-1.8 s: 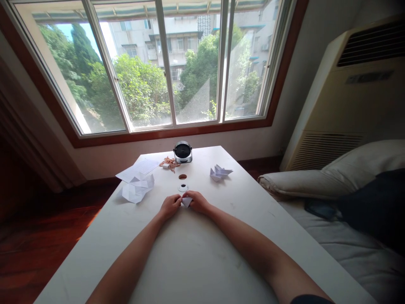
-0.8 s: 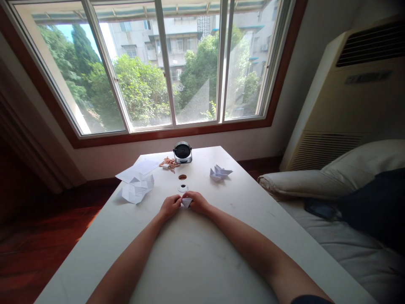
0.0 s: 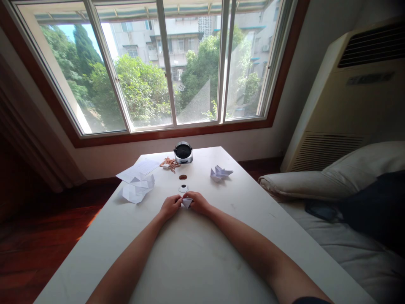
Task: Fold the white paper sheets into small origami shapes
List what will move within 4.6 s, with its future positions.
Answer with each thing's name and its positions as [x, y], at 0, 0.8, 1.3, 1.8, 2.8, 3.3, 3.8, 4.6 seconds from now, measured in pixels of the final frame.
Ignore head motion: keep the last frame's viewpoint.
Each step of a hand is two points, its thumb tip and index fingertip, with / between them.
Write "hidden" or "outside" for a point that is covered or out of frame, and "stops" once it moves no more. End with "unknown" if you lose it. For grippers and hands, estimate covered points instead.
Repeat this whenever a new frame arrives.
left hand: [182, 199]/[182, 205] [183, 199]/[183, 201] [185, 200]/[184, 194] [185, 201]/[184, 190] [178, 198]/[180, 197] [185, 201]/[185, 200] [183, 197]/[183, 200] [181, 196]/[182, 196]
right hand: [191, 203]/[184, 200] [189, 199]/[184, 198] [189, 197]/[187, 198] [190, 197]/[184, 194] [185, 197]/[183, 197] [187, 193]/[186, 188] [184, 199]/[185, 198] [185, 199]/[187, 202]

